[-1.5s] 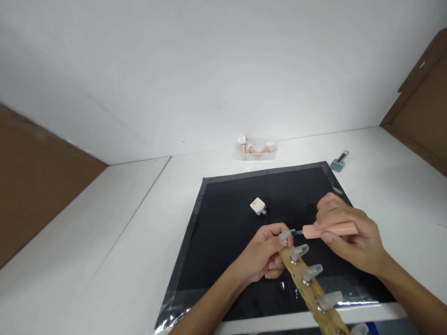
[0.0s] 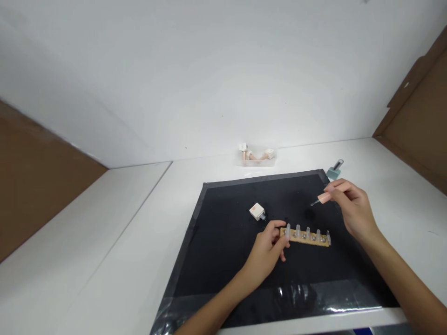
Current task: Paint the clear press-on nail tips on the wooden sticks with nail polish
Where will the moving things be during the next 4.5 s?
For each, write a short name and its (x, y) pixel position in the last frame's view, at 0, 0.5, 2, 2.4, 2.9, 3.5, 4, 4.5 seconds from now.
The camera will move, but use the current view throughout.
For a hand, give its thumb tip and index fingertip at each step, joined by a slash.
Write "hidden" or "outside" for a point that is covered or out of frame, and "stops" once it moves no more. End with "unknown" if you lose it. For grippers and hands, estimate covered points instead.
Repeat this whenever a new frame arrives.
peach nail polish brush cap: (328, 195) (326, 195) (319, 205) (319, 206) (321, 208) (311, 235) (307, 239) (306, 238)
white square nail polish bottle: (257, 211) (257, 211) (263, 215) (259, 211) (265, 219) (263, 215) stops
left hand: (289, 236)/(287, 228) (275, 247)/(273, 239) (257, 220)/(269, 209) (256, 215)/(267, 206) (264, 224)/(261, 209) (260, 210)/(265, 204) stops
right hand: (327, 188)/(328, 200) (320, 190)/(322, 203) (313, 199)/(315, 215) (311, 200)/(314, 217) (317, 206)/(311, 219) (307, 233)/(298, 230) (304, 235)/(291, 233) (304, 231)/(288, 231)

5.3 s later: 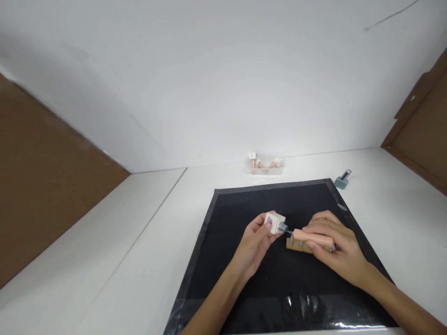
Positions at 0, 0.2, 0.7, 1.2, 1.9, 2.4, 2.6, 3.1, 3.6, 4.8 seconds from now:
peach nail polish brush cap: (313, 238) (313, 236) (315, 230) (317, 227) (319, 221) (319, 227) (320, 227) (321, 234) (321, 233) (323, 228)
left hand: (272, 220)/(274, 214) (273, 222)/(273, 215) (275, 228)/(271, 214) (280, 236)/(271, 218) (275, 236)/(269, 217) (270, 226)/(276, 218) (271, 227)/(277, 219) (272, 225)/(278, 219) (272, 226)/(277, 219) (270, 217)/(270, 213)
right hand: (309, 235)/(301, 235) (310, 234)/(304, 232) (308, 229)/(308, 232) (309, 223)/(309, 233) (315, 217)/(310, 224) (317, 227)/(308, 226) (316, 227)/(309, 227) (314, 236)/(309, 234) (316, 233)/(310, 232) (316, 225)/(313, 227)

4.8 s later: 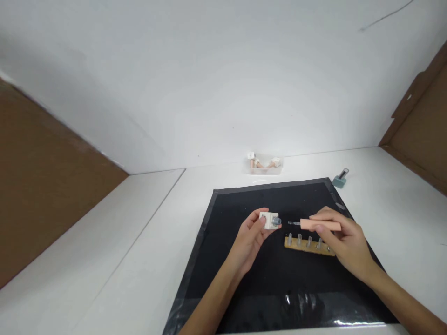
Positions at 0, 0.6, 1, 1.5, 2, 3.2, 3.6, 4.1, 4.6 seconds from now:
wooden nail tip holder with clear nails: (309, 246) (309, 246) (309, 246) (309, 246) (309, 246) (309, 246) (309, 246) (317, 259) (329, 254)
peach nail polish brush cap: (320, 225) (313, 238) (309, 241) (307, 243) (308, 233) (327, 208) (330, 205) (334, 208) (340, 199)
white square nail polish bottle: (270, 221) (276, 227) (276, 229) (275, 229) (275, 228) (275, 224) stops
left hand: (268, 215)/(268, 211) (270, 220)/(273, 217) (274, 223)/(273, 218) (275, 223)/(272, 216) (272, 224)/(272, 215) (274, 230)/(275, 217) (273, 245)/(277, 222) (295, 263)/(294, 253) (320, 258)/(307, 242)
right hand: (313, 223)/(310, 224) (311, 236)/(299, 234) (307, 238)/(295, 237) (306, 238)/(293, 239) (303, 230)/(300, 236) (323, 204)/(319, 207) (327, 201)/(323, 203) (329, 204)/(325, 207) (337, 193)/(331, 197)

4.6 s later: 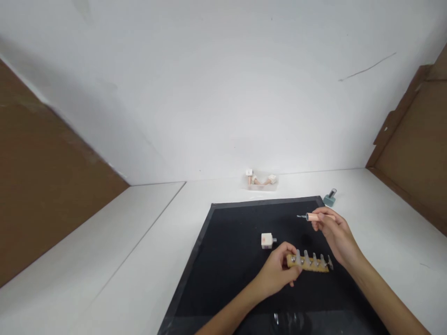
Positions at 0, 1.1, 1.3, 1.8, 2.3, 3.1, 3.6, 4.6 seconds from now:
wooden nail tip holder with clear nails: (307, 263) (274, 237) (273, 235) (271, 235) (275, 240) (273, 241) (275, 245) (275, 246)
peach nail polish brush cap: (320, 217) (300, 232) stops
left hand: (305, 271)/(295, 256) (284, 244)/(278, 250) (281, 242)/(277, 250) (279, 244)/(276, 249) (285, 250)/(279, 252) (281, 251)/(277, 252) (283, 256)/(278, 255) (282, 259)/(279, 255)
right hand: (316, 212)/(314, 215) (297, 231)/(294, 234) (295, 232)/(292, 236) (297, 232)/(294, 234) (295, 235)/(292, 237) (297, 234)/(295, 236) (298, 230)/(297, 239) (295, 229)/(295, 238)

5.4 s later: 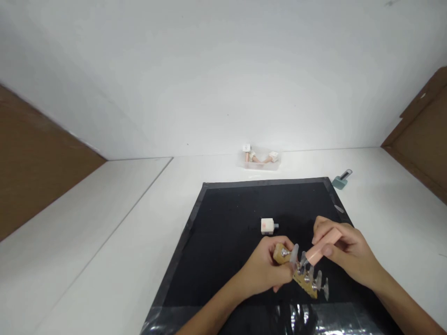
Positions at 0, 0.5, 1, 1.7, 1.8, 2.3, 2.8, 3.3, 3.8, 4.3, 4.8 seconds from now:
wooden nail tip holder with clear nails: (299, 274) (297, 272) (297, 273) (297, 274) (297, 274) (297, 274) (296, 276) (300, 281) stops
peach nail polish brush cap: (323, 246) (322, 244) (324, 246) (327, 245) (328, 242) (328, 240) (330, 239) (326, 245) (326, 246) (326, 246) (330, 247)
right hand: (323, 247)/(316, 251) (320, 244)/(314, 248) (323, 247)/(312, 251) (326, 246)/(317, 251) (326, 243)/(317, 249) (329, 239)/(321, 253) (329, 238)/(322, 251) (327, 244)/(317, 253) (326, 245)/(315, 250) (325, 245)/(315, 251) (332, 246)/(320, 254)

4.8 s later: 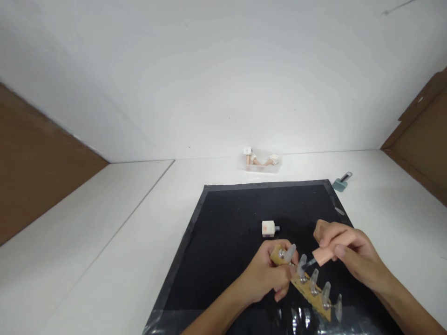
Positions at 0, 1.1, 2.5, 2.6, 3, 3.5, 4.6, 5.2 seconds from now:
wooden nail tip holder with clear nails: (303, 285) (302, 285) (304, 282) (306, 284) (305, 287) (303, 288) (301, 294) (302, 293)
left hand: (302, 275)/(291, 266) (299, 278)/(291, 268) (299, 266)/(292, 260) (301, 263)/(293, 259) (297, 257)/(291, 252) (294, 257)/(288, 253) (293, 259)/(288, 260) (292, 261)/(286, 260)
right hand: (335, 246)/(323, 255) (336, 247)/(323, 253) (333, 241)/(323, 251) (336, 246)/(320, 246) (333, 243)/(321, 245) (336, 247)/(322, 248) (336, 247)/(322, 248) (336, 255)/(318, 249)

